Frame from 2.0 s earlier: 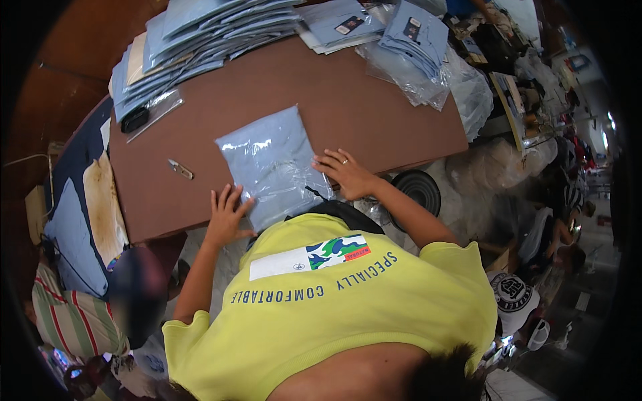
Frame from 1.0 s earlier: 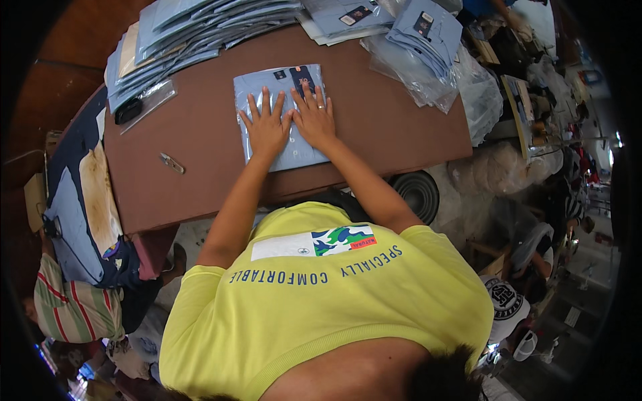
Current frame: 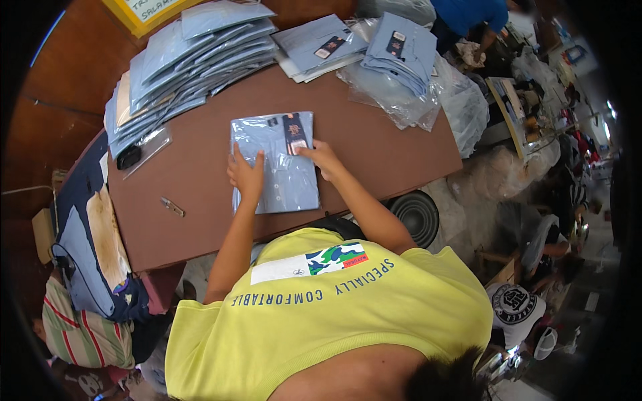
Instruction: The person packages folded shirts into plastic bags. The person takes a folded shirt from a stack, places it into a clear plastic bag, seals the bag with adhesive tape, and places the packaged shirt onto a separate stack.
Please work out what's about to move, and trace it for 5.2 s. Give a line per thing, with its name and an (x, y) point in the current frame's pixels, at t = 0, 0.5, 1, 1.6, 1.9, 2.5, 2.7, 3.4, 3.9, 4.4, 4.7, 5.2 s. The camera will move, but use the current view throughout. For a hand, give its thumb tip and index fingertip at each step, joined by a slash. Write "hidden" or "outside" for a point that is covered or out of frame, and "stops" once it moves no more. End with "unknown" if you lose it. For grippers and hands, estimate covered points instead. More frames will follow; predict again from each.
light blue folded shirt in clear bag: (275, 162) (331, 51) (333, 40) stops
light blue folded shirt with dark tag: (402, 45) (402, 45) (396, 48) (400, 46) (400, 49) (378, 76) (300, 129) (262, 171) stops
clear plastic bag: hidden hidden hidden hidden hidden hidden hidden (387, 91) (388, 94) (379, 102) (329, 130) (260, 176)
left hand: (259, 152)/(232, 144) (280, 160)/(266, 144) (354, 74)/(349, 66) (372, 56)/(361, 59) (371, 57)/(359, 56) (346, 80)/(335, 69) (270, 166)/(257, 158) (250, 187)/(242, 177) (370, 131)/(374, 117) (366, 121)/(364, 104) (316, 121)/(324, 115) (234, 189)/(217, 178)
right hand: (298, 150)/(305, 134) (356, 53)/(363, 52) (415, 71)/(421, 72) (420, 67)/(420, 64) (419, 71)/(422, 68) (399, 104)/(401, 98) (338, 149)/(338, 139) (390, 102)/(393, 99) (396, 90)/(400, 87) (368, 117)/(363, 106) (359, 88)/(359, 78) (292, 140)/(287, 128)

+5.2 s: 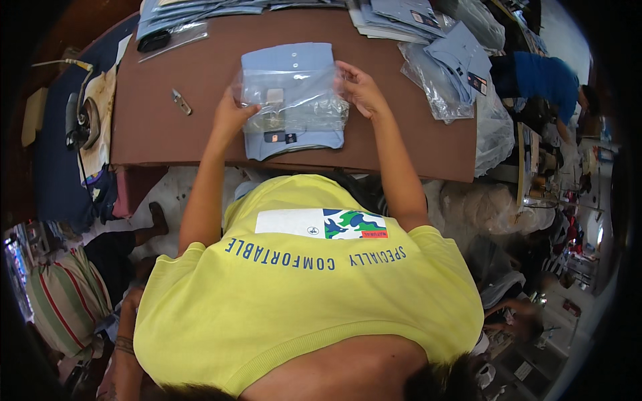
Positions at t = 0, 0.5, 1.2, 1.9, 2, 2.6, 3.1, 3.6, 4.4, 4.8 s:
clear plastic bag: (291, 100) (293, 80) (266, 96) (292, 76) (277, 75) (267, 89) (255, 81) (267, 92) (276, 110) (278, 107)
left hand: (260, 101)/(246, 85) (272, 48)/(268, 44) (228, 93)/(220, 81) (273, 75)/(283, 75) (271, 74)/(280, 69) (245, 92)/(220, 71) (230, 104)/(210, 67) (228, 118)/(195, 86) (222, 122)/(218, 93) (223, 125)/(219, 98)
right hand: (339, 79)/(337, 68) (328, 89)/(335, 68) (303, 132)/(299, 126) (309, 115)/(305, 108) (309, 118)/(307, 107) (292, 130)/(294, 122) (304, 108)/(308, 107) (334, 97)/(340, 93) (310, 103)/(329, 81) (309, 109)/(313, 95)

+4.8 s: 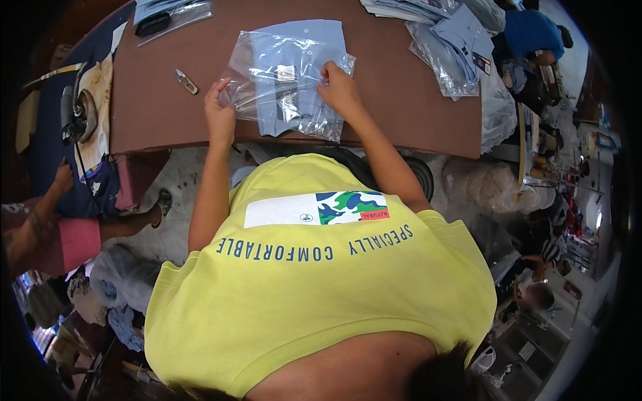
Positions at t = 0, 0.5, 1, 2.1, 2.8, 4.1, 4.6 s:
clear plastic bag: (289, 83) (288, 85) (289, 84) (276, 43) outside (299, 10) (299, 14)
left hand: (231, 104)/(227, 76) (304, 85)/(305, 64) unknown
right hand: (320, 85)/(324, 71) (321, 85)/(322, 79) (346, 73)/(345, 71) outside (350, 4)/outside (339, 53)/(339, 49) (341, 55)/(340, 51)

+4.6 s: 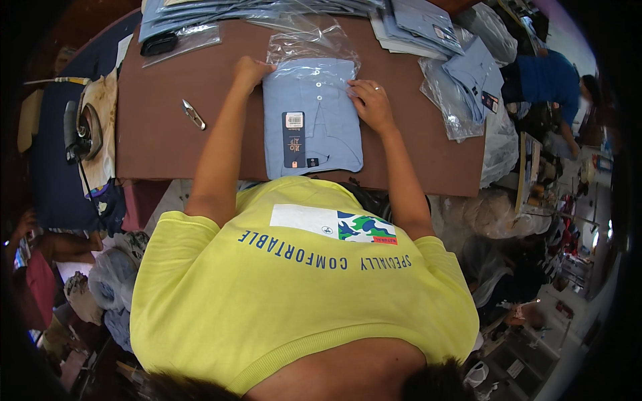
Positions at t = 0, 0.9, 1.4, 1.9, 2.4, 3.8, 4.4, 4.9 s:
light blue folded shirt with dark tag: (312, 116) (312, 116) (312, 116) (312, 116) (309, 125) (310, 89) (309, 81) (308, 90)
clear plastic bag: (311, 46) (311, 57) (315, 81) (310, 85) (308, 99) (309, 84) (308, 83) (309, 90)
left hand: (275, 66)/(266, 68) (261, 94)/(259, 87) (269, 138)/(265, 128) (253, 131)/(250, 120) (276, 179)/(284, 140) (271, 135)/(273, 129) (273, 124)/(281, 118) (272, 134)/(280, 126)
right hand: (351, 96)/(350, 91) (358, 105)/(357, 99) (364, 140)/(363, 133) (352, 137)/(352, 132) (341, 172)/(342, 136) (345, 135)/(339, 128) (343, 122)/(339, 113) (306, 156)/(304, 156)

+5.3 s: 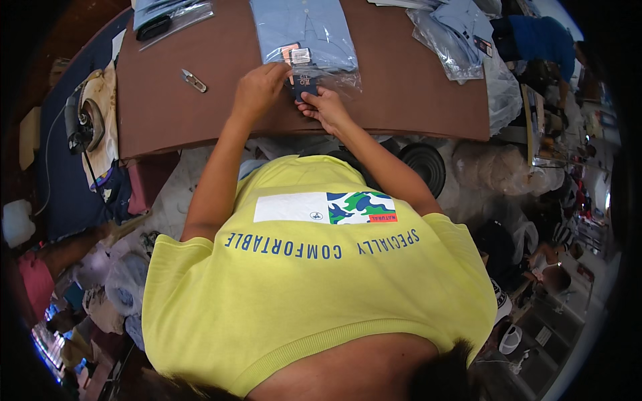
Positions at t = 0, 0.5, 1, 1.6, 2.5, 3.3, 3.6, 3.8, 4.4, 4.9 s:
left hand: (287, 75)/(287, 68) (296, 98)/(299, 91) (296, 103)/(301, 96) (287, 119)/(287, 112) (313, 119)/(308, 87) (304, 82)/(304, 83) (305, 84)/(305, 81) (304, 88)/(300, 85) (317, 124)/(305, 84) (295, 77)/(298, 71)
right hand: (302, 93)/(301, 93) (309, 70)/(316, 64) (308, 71)/(313, 60) (378, 109)/(374, 104) (372, 96)/(366, 89) (301, 113)/(292, 94) (295, 116)/(288, 96) (296, 120)/(286, 103) (340, 60)/(338, 63) (271, 58)/(280, 43)

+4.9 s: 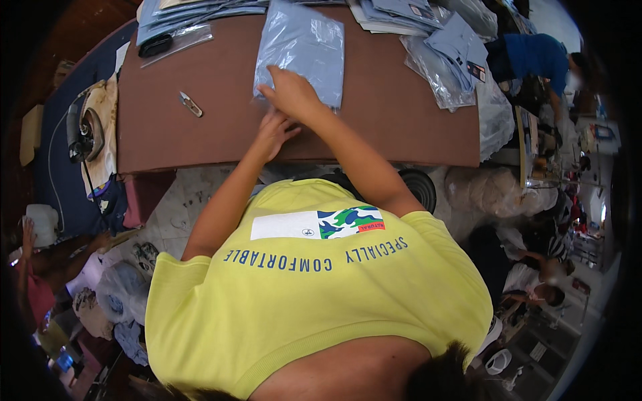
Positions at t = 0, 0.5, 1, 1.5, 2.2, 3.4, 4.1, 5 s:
light blue folded shirt with dark tag: (301, 57) (292, 62) (284, 67) (291, 70) (293, 78) (287, 86) stops
clear plastic bag: (300, 61) (292, 73) (285, 81) (291, 87) (295, 95) (289, 88) stops
left hand: (286, 108)/(290, 100) (274, 140)/(270, 117) (272, 167)/(276, 146) (314, 113)/(325, 93) (320, 118)/(328, 92) (240, 106)/(242, 106) (243, 118)/(239, 114) (249, 100)/(242, 103)
right hand: (263, 88)/(273, 73) (281, 97)/(269, 81) (293, 126)/(283, 107) (318, 147)/(314, 142) (334, 170)/(324, 157) (332, 113)/(332, 113) (334, 126)/(335, 123) (341, 96)/(340, 99)

